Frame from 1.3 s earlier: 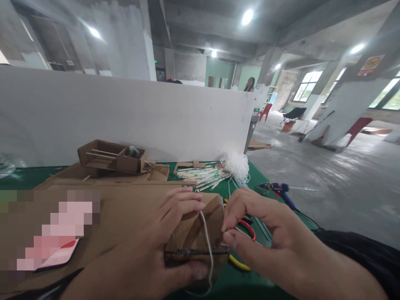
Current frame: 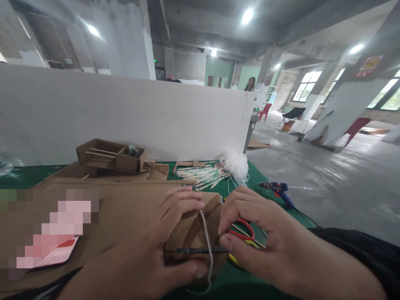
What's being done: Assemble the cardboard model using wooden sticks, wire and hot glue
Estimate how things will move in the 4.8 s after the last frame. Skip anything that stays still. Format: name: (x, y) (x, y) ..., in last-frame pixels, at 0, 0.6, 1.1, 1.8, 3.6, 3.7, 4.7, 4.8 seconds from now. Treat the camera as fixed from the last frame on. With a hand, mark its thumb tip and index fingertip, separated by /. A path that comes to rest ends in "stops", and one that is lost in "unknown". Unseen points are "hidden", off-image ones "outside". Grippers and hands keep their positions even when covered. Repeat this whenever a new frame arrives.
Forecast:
small closed cardboard box model: (196, 238) (196, 237) (195, 236) (196, 236) (192, 232) (192, 231) (184, 233) (185, 233)
blue hot glue gun: (279, 189) (279, 189) (279, 189) (279, 189) (279, 189) (279, 189) (304, 183) (318, 206)
left hand: (198, 258)/(207, 209) (199, 259)/(206, 209) (197, 258)/(204, 210) (197, 256)/(206, 209) (191, 246)/(198, 197) (191, 247)/(198, 196) (190, 254)/(196, 198) (190, 254)/(196, 198)

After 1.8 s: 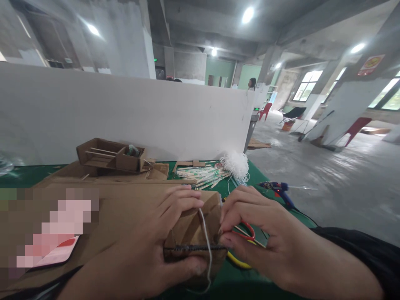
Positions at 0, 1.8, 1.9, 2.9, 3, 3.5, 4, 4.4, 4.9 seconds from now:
small closed cardboard box model: (196, 236) (192, 232) (192, 231) (185, 232) stops
blue hot glue gun: (279, 188) (279, 188) (279, 188) (305, 182) (319, 204) (262, 216) (256, 219) (255, 215) (255, 216)
left hand: (197, 256)/(206, 209) (191, 246)/(198, 197) (191, 247)/(198, 196) (190, 253)/(196, 197) (190, 254)/(196, 197) (186, 254)/(194, 198) stops

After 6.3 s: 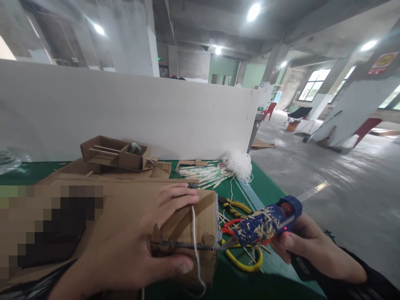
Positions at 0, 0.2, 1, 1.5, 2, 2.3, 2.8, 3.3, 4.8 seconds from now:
blue hot glue gun: (267, 224) (267, 224) (266, 223) (275, 220) (253, 223) (244, 222) stops
left hand: (189, 262)/(198, 201) (190, 260)/(198, 200) (188, 262)/(198, 201) (188, 258)/(198, 200) (182, 263)/(198, 202) (182, 264)/(200, 202) (181, 267)/(198, 205) stops
right hand: (278, 235)/(285, 254) (278, 236)/(284, 255) (276, 234)/(284, 253) (284, 233)/(285, 244) (270, 231)/(273, 246) (259, 229)/(257, 240) (256, 226)/(260, 242) (257, 229)/(260, 242) (258, 230)/(259, 240)

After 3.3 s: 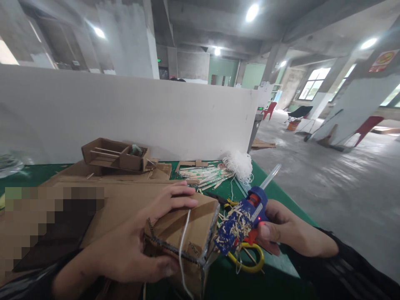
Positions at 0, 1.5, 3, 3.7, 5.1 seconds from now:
blue hot glue gun: (241, 223) (242, 223) (241, 224) (241, 222) (288, 165)
right hand: (256, 229)/(260, 242) (257, 231)/(259, 240) (256, 232)/(260, 243) (259, 232)/(257, 241) (283, 170)/(285, 184)

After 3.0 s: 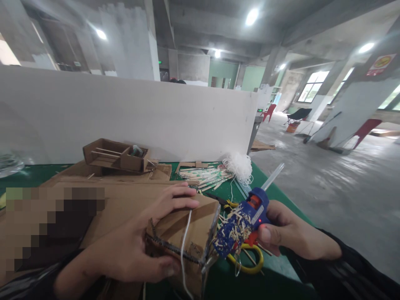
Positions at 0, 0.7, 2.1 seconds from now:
blue hot glue gun: (241, 224) (241, 222) (287, 167)
right hand: (255, 232)/(259, 243) (258, 232)/(257, 241) (281, 172)/(284, 185)

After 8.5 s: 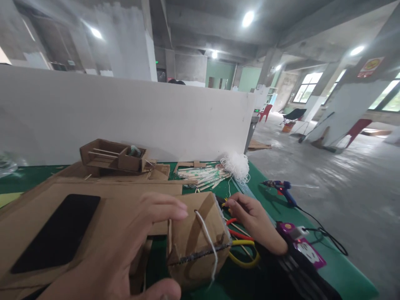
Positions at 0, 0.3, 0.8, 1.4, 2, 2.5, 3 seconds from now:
small closed cardboard box model: (198, 239) (197, 236) (194, 229) (213, 196) (223, 191) (250, 178) (264, 173)
white string: (212, 244) (212, 244) (212, 244) (212, 244) (198, 202) (204, 191) (192, 161)
left hand: (172, 275)/(177, 216) (185, 280)/(189, 201) (170, 250)/(182, 188) unknown
right hand: (227, 199)/(228, 211) (223, 209)/(219, 216) (212, 245)/(199, 228) (234, 211)/(232, 215) (239, 210)/(236, 213) (263, 194)/(262, 195) (278, 191)/(278, 192)

